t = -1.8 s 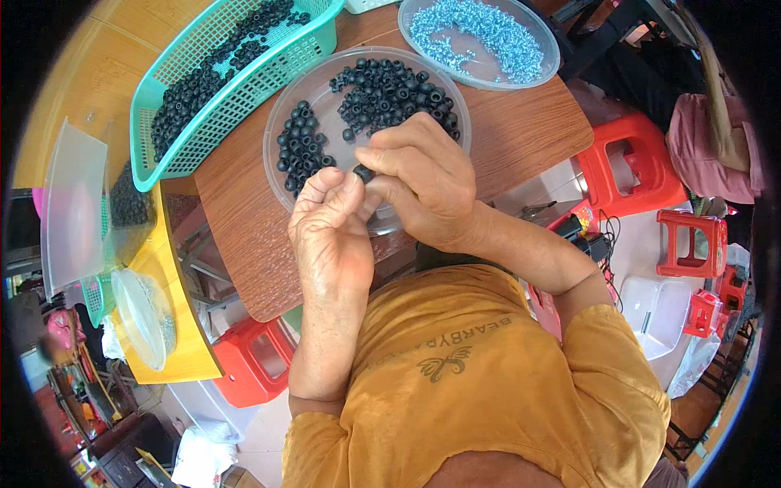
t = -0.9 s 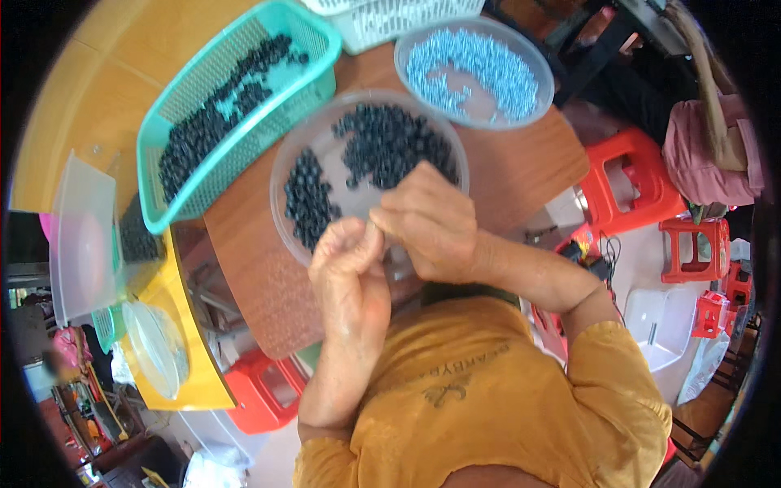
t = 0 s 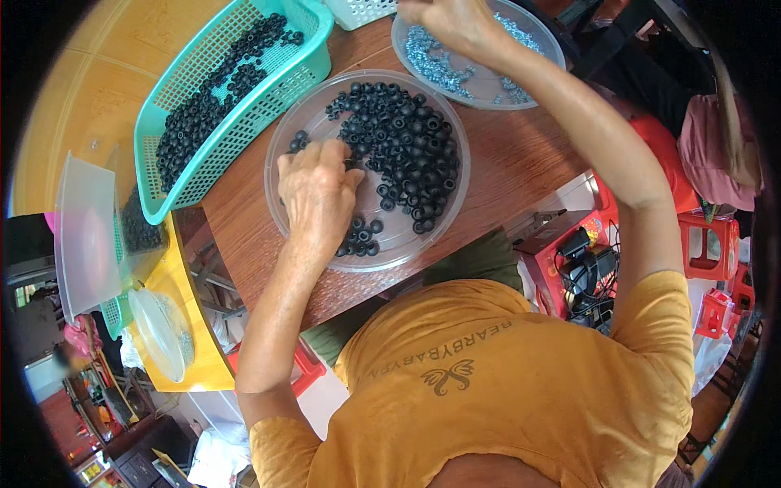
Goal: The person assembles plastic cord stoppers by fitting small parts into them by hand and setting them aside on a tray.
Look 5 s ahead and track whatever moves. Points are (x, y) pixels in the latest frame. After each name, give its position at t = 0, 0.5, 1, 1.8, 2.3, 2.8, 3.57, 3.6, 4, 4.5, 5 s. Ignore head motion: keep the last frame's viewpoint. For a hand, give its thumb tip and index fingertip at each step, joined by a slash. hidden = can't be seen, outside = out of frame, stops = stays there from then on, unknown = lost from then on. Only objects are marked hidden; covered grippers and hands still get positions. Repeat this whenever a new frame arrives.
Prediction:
black round cord stopper: hidden (348, 186) (375, 200) (408, 224) stops
left hand: (349, 173)/(342, 159) (348, 190)/(332, 170) (369, 211)/(353, 192) (406, 232)/(385, 213) (404, 228)/(386, 213) (402, 229)/(383, 218) stops
right hand: (411, 2)/outside (396, 153)/(387, 140) (401, 204)/(388, 196) (481, 70)/(476, 70) (460, 60)/(470, 68) (498, 96)/(493, 93) (480, 68)/(472, 55) (481, 65)/(473, 53) (512, 84)/(505, 78) (510, 80)/(503, 76) (506, 91)/(503, 84)

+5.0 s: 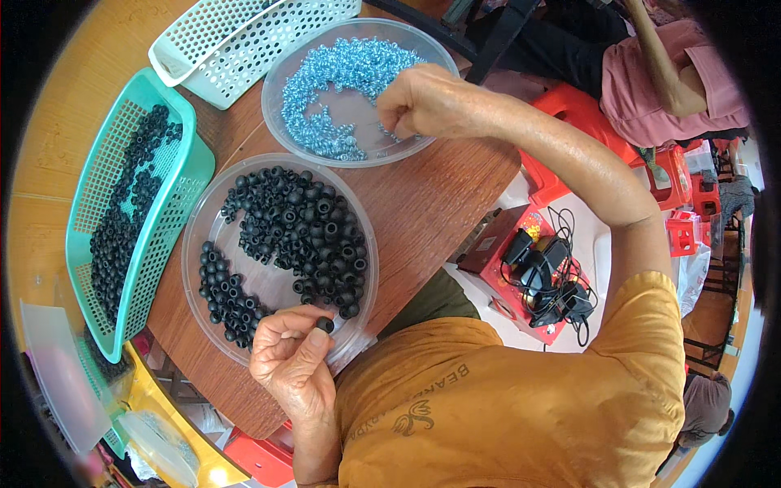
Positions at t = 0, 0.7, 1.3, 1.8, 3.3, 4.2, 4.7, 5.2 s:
black round cord stopper: (325, 325) (318, 319) (293, 315) (286, 324) (265, 339) (254, 336) (262, 342) (264, 339)
small blue metal spring: hidden hidden (298, 317) (287, 332) (266, 339) hidden hidden hidden
small black plastic plunger: hidden hidden hidden hidden hidden (248, 336) (263, 343) hidden
left hand: (325, 331)/(304, 326) (317, 326)/(295, 319) (285, 328)/(269, 316) (278, 337)/(264, 322) (260, 348)/(252, 338) (249, 348)/(239, 336) (260, 348)/(247, 338) (265, 345)/(250, 342)
right hand: (399, 131)/(395, 123) (394, 123)/(395, 119) (314, 319)/(301, 311) (307, 328)/(298, 332) (227, 223)/(228, 217) (261, 342)/(249, 336) (275, 341)/(261, 338) (274, 337)/(272, 331)

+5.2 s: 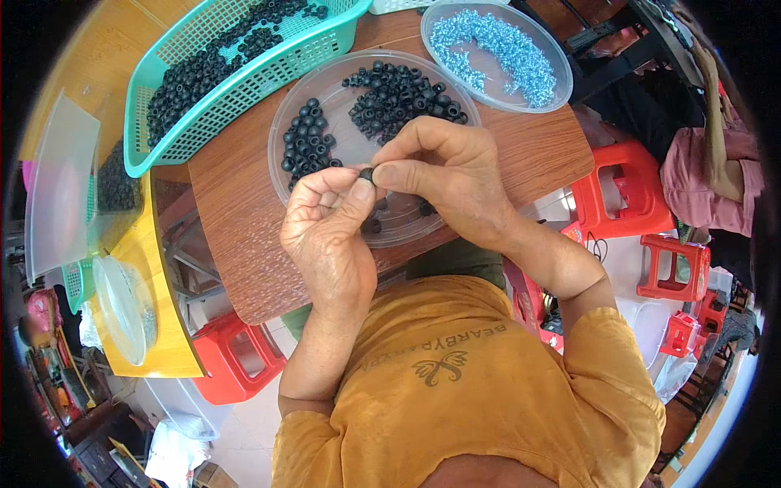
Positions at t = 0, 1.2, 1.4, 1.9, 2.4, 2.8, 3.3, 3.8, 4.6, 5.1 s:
black round cord stopper: (367, 176) (383, 175) (387, 178) (397, 180) (401, 170) hidden hidden hidden hidden hidden
left hand: (361, 185)/(345, 177) (369, 185)/(352, 177) (368, 186)/(354, 177) (370, 188)/(361, 181) (386, 174)/(371, 162) (305, 161)/(290, 148) (363, 135)/(369, 120) (376, 134)/(379, 120) (379, 167)/(366, 141) (373, 173)/(354, 149)
right hand: (383, 174)/(382, 170) (393, 186)/(394, 155) (396, 189)/(398, 158) (409, 188)/(408, 160) (409, 179)/(410, 148) outside outside (447, 44)/(441, 43) (403, 156)/(410, 142) (392, 167)/(391, 144)

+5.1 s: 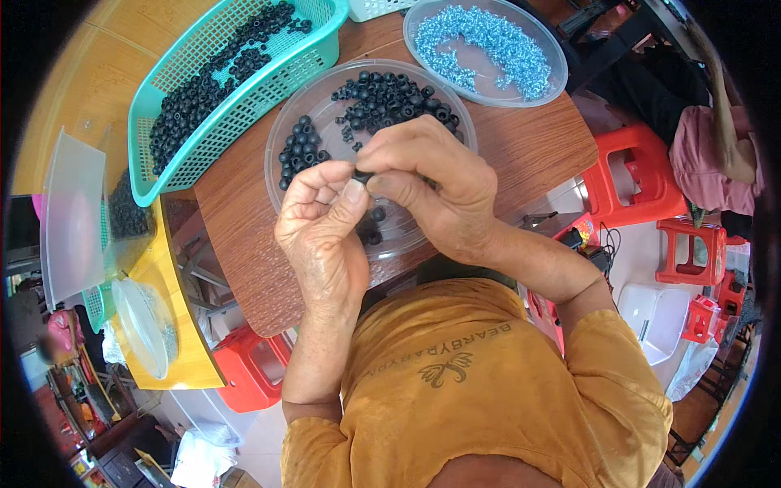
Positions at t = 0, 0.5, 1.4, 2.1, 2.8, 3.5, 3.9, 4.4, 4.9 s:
black round cord stopper: (361, 176) (368, 195) (381, 200) (382, 193) (381, 189) (317, 195) (319, 199) (322, 198) (328, 195)
small blue metal spring: hidden hidden hidden (494, 82) (387, 188) (318, 195) (320, 199) (323, 196) (329, 195)
left hand: (358, 191)/(338, 169) (358, 209)/(346, 192) (377, 207)/(359, 195) (376, 200)/(362, 189) (377, 200)/(357, 187) (309, 207)/(297, 194) (310, 211)/(300, 197) (311, 208)/(304, 196) (319, 204)/(308, 195)
right hand: (375, 184)/(369, 162) (390, 216)/(379, 199) (507, 93)/(511, 87) (504, 88)/(502, 86) (409, 201)/(401, 187) (385, 144)/(373, 139) (352, 157)/(350, 150) (360, 177)/(364, 170) (354, 162)/(356, 156)

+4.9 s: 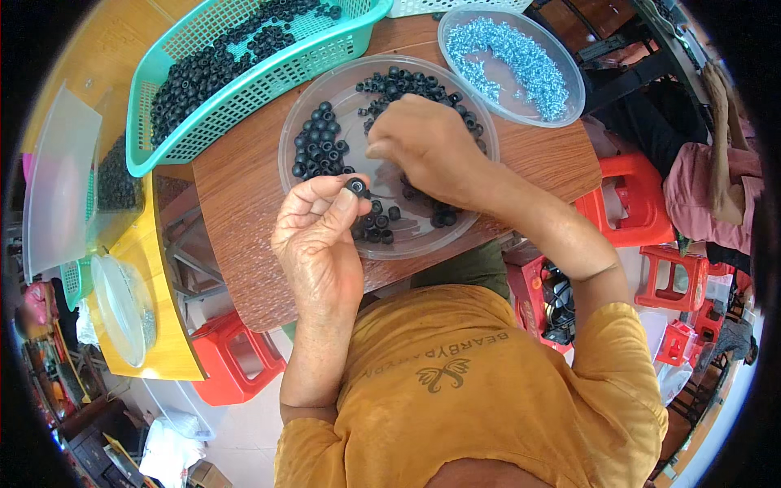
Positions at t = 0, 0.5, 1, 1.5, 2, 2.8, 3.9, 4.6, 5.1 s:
black round cord stopper: (355, 187) (379, 183) (391, 187) (400, 186) (410, 184) (417, 172) hidden hidden hidden
small blue metal spring: (356, 187) (382, 183) hidden hidden hidden hidden hidden hidden hidden
left hand: (345, 195)/(333, 184) (368, 191)/(355, 180) (385, 195)/(365, 184) (390, 192)/(374, 186) (394, 189)/(377, 180) (401, 177)/(387, 166) (382, 123)/(379, 109) (390, 158)/(379, 140) (401, 171)/(388, 152)
right hand: (379, 157)/(382, 151) (398, 176)/(394, 166) (411, 191)/(410, 178) (414, 188)/(412, 174) (423, 194)/(424, 169) (426, 182)/(434, 160) (472, 8)/outside (419, 160)/(411, 147) (426, 171)/(422, 151)

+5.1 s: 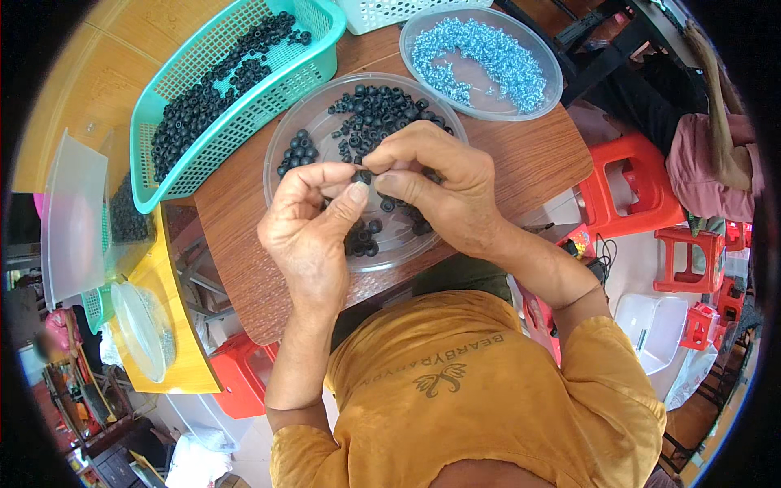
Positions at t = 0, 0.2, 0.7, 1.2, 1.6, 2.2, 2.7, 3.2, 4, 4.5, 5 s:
black round cord stopper: (361, 177) (371, 177) (372, 185) (352, 176) (348, 178) (365, 183) (382, 185) (378, 198) (373, 196) (346, 178) (337, 169)
left hand: (361, 189)/(345, 174) (360, 189)/(355, 175) (365, 195)/(352, 185) (339, 186)/(342, 169) (333, 184)/(336, 174) (343, 186)/(348, 177) (364, 190)/(358, 179) (373, 204)/(353, 188) (364, 204)/(344, 192) (336, 186)/(333, 178) (322, 178)/(327, 169)
right hand: (384, 186)/(375, 169) (384, 190)/(376, 169) (383, 194)/(379, 177) (375, 238)/(366, 220) (457, 154)/(450, 142) (510, 98)/(502, 96) (447, 137)/(446, 126) (393, 199)/(395, 187) (379, 192)/(392, 191) (385, 192)/(392, 193) (375, 227)/(350, 212)

